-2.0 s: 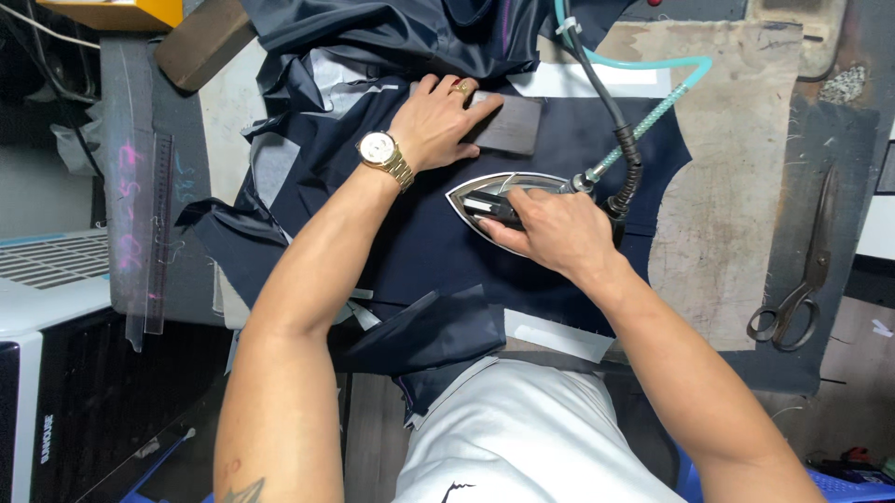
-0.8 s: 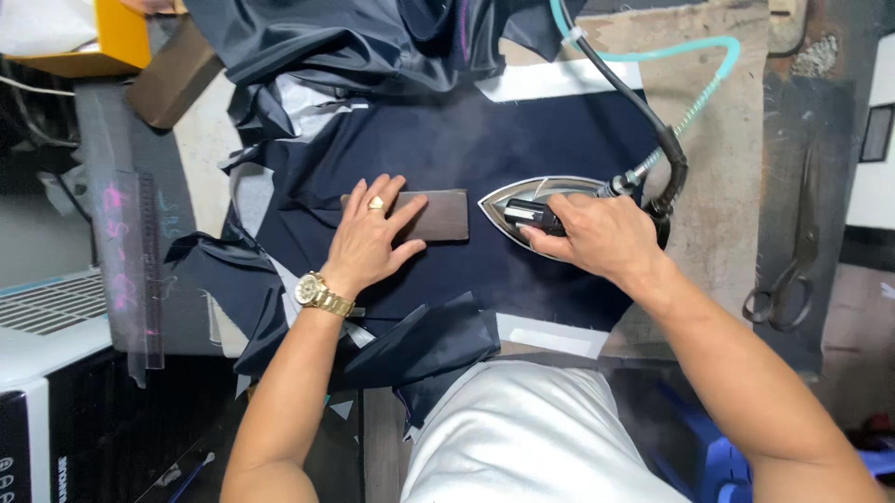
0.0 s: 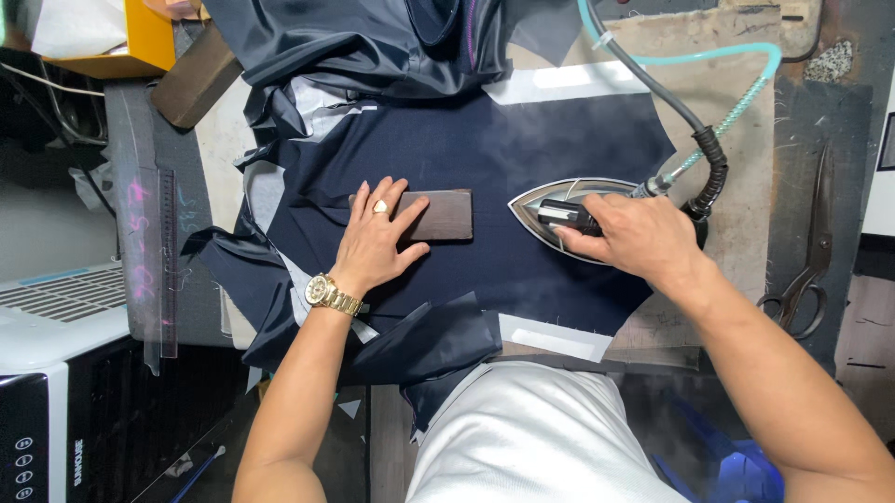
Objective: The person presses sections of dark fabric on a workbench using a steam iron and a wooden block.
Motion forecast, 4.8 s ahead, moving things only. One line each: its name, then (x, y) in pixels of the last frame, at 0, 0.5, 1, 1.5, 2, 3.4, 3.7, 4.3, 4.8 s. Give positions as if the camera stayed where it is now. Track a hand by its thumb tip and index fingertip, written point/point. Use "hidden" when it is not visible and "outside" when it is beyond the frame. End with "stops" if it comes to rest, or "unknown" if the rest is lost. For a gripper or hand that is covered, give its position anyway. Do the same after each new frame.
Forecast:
steam iron with teal hose: (585, 218) (605, 216) (604, 222) (526, 221) (524, 221) (662, 225) (718, 216) (743, 197) (748, 199)
dark rectangular wooden block: (415, 215) (459, 214) (453, 216) (390, 200) (392, 207) (514, 211) (598, 226) (598, 225) (559, 155)
left hand: (426, 244)/(427, 199) (466, 244)/(477, 206) (458, 246)/(465, 206) (397, 233)/(373, 194) (405, 238)/(379, 198) (512, 244)/(522, 208) (585, 256)/(610, 224) (589, 253)/(614, 220) (545, 196)/(554, 152)
right hand: (561, 235)/(598, 217) (583, 234)/(620, 215) (581, 247)/(612, 220) (484, 246)/(516, 225) (487, 245)/(517, 222) (639, 222)/(679, 223) (707, 192)/(738, 213) (761, 153)/(791, 186) (763, 153)/(787, 176)

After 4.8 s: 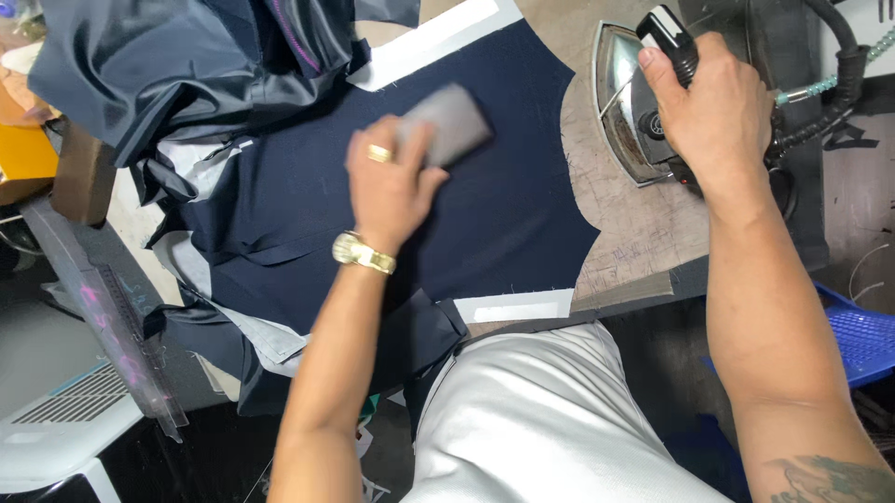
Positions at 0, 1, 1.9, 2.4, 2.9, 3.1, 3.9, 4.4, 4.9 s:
steam iron with teal hose: (652, 106) (443, 174) (615, 47) (613, 96) (437, 251) (468, 259) (484, 285) (369, 289) (438, 279)
dark rectangular wooden block: (436, 130) (295, 202) (449, 73) (428, 96) stops
left hand: (443, 175)/(427, 131) (325, 219)/(271, 205) (454, 115)/(449, 71) (499, 325)/(509, 318) (406, 343)/(402, 327) (398, 341)/(398, 328) (411, 356)/(413, 345) (406, 361)/(407, 354) (402, 362)/(406, 354)
right hand: (648, 51)/(688, 66) (403, 205)/(437, 172) outside/(652, 2) (599, 56)/(640, 72) (420, 294)/(449, 258) (454, 314)/(480, 275) (466, 324)/(485, 289) (334, 338)/(361, 299) (423, 312)/(448, 285)

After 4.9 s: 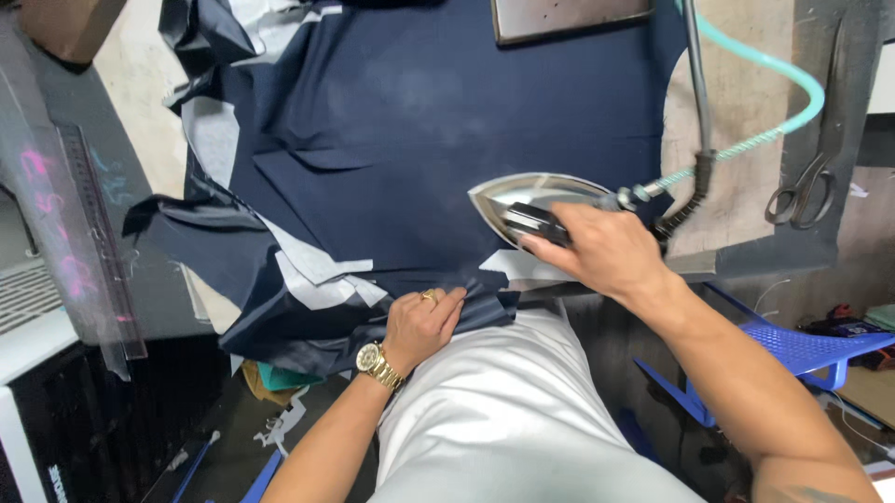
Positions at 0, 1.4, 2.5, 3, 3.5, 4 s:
steam iron with teal hose: (548, 214) (679, 258) (645, 97) (714, 90) (784, 93) (865, 78)
dark rectangular wooden block: (571, 17) outside (426, 158) (484, 137) (560, 134) (658, 122)
left hand: (462, 305)/(465, 298) (557, 42)/outside (429, 195)/(412, 148) (479, 174)/(488, 131) (541, 171)/(566, 127) (622, 157)/(658, 116)
right hand: (527, 246)/(553, 222) (598, 308)/(637, 289) (573, 157)/(613, 135) (634, 143)/(681, 132) (694, 115)/(730, 124) (812, 40)/(825, 81)

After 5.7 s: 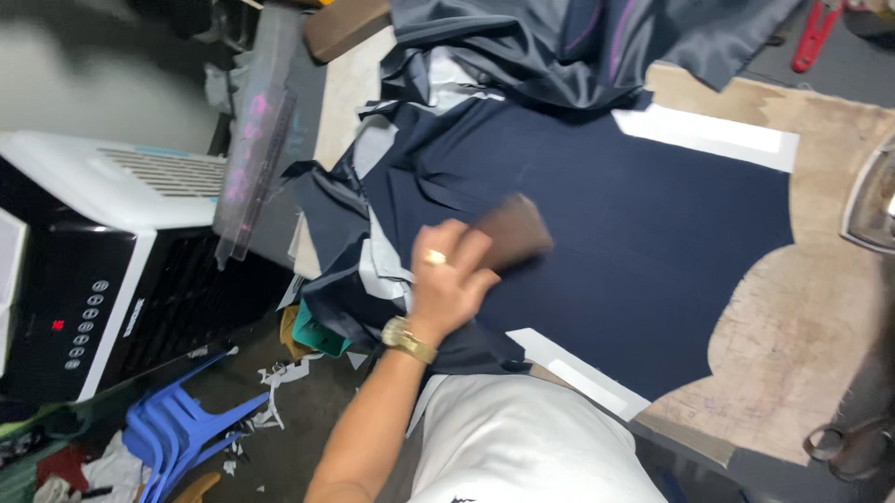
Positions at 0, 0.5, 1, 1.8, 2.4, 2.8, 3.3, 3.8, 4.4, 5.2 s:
dark rectangular wooden block: (501, 238) (295, 100) (288, 109) stops
navy jacket with satin lining: (552, 203) (552, 203) (552, 203) (548, 220) (602, 219) (575, 208) (556, 226) (555, 232) (551, 244) (574, 222)
left hand: (499, 271)/(487, 240) (308, 128)/(283, 98) (491, 340)/(488, 311) (559, 368)/(550, 366) (456, 149)/(440, 165) (423, 85)/(410, 68) (390, 268)/(380, 249) (414, 341)/(399, 349) (407, 347)/(382, 361) (465, 182)/(465, 159)

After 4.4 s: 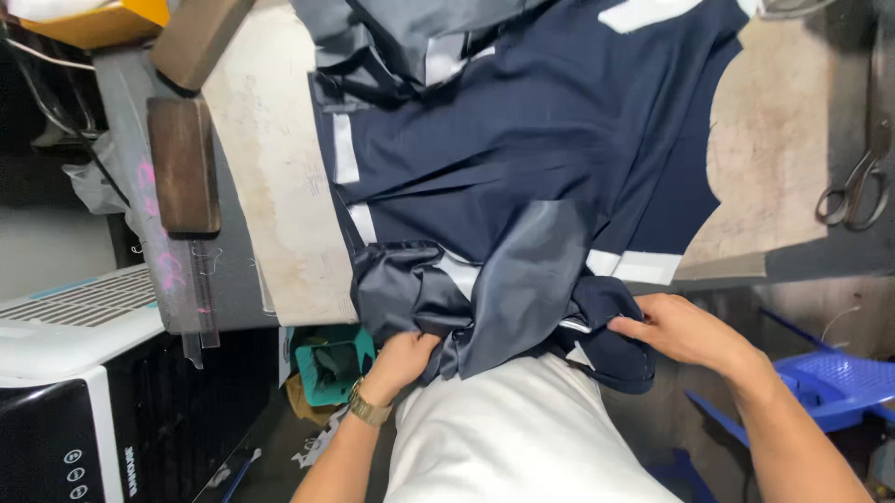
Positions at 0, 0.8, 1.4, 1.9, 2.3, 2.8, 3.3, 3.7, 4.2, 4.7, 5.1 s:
navy jacket with satin lining: (517, 161) (531, 121) (521, 121) (512, 129) (522, 121) (520, 131) (523, 135) (525, 118) (520, 122) stops
left hand: (436, 334)/(419, 360) (409, 139)/(397, 116) (369, 103)/(356, 101) (407, 193)/(367, 140) (425, 218)/(415, 186) (397, 128)/(390, 106) (463, 249)/(460, 245) (426, 189)/(430, 170) (405, 156)/(389, 127) (428, 195)/(385, 166) (424, 194)/(391, 160)
right hand: (612, 321)/(638, 340) (599, 212)/(599, 271) (571, 55)/(585, 23) (611, 187)/(640, 144) (609, 203)/(629, 163) (569, 107)/(586, 70) (514, 266)/(511, 246) (461, 218)/(464, 183) (485, 176)/(490, 147) (401, 147)/(392, 122) (500, 180)/(499, 157)

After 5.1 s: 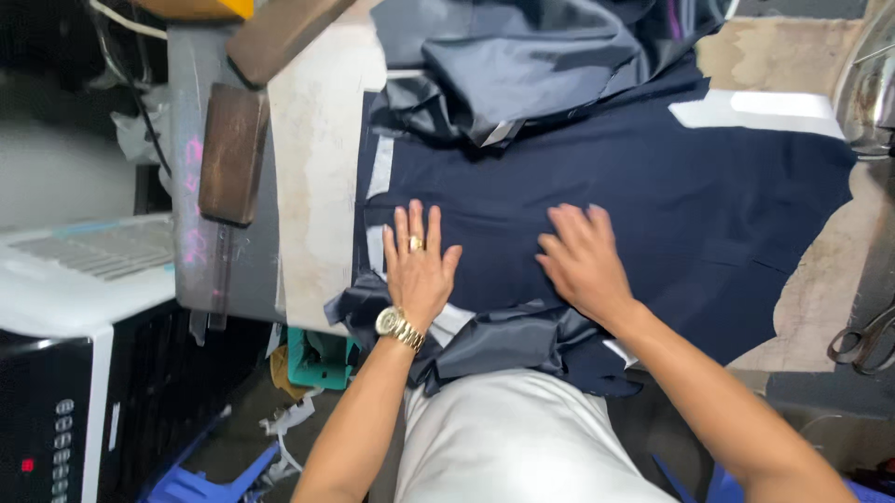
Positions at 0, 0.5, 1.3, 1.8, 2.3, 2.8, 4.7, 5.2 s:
steam iron with teal hose: (868, 91) (868, 91) (868, 91) (868, 91) (868, 91) (868, 91) (826, 202) (596, 239)
dark rectangular wooden block: (234, 154) (234, 154) (276, 157) (655, 222) (726, 242) (713, 253) stops
left hand: (458, 244)/(435, 206) (453, 246)/(434, 209) (304, 191)/(272, 163) (541, 266)/(552, 236) (506, 257)/(488, 193) (494, 226)/(485, 180) (443, 245)/(425, 216) (436, 240)/(414, 209)
right hand: (535, 252)/(540, 231) (724, 212)/(754, 212) (680, 257)/(701, 240) (609, 249)/(643, 240) (666, 227)/(681, 219) (515, 267)/(534, 210) (871, 162)/(879, 185) (584, 258)/(624, 248)

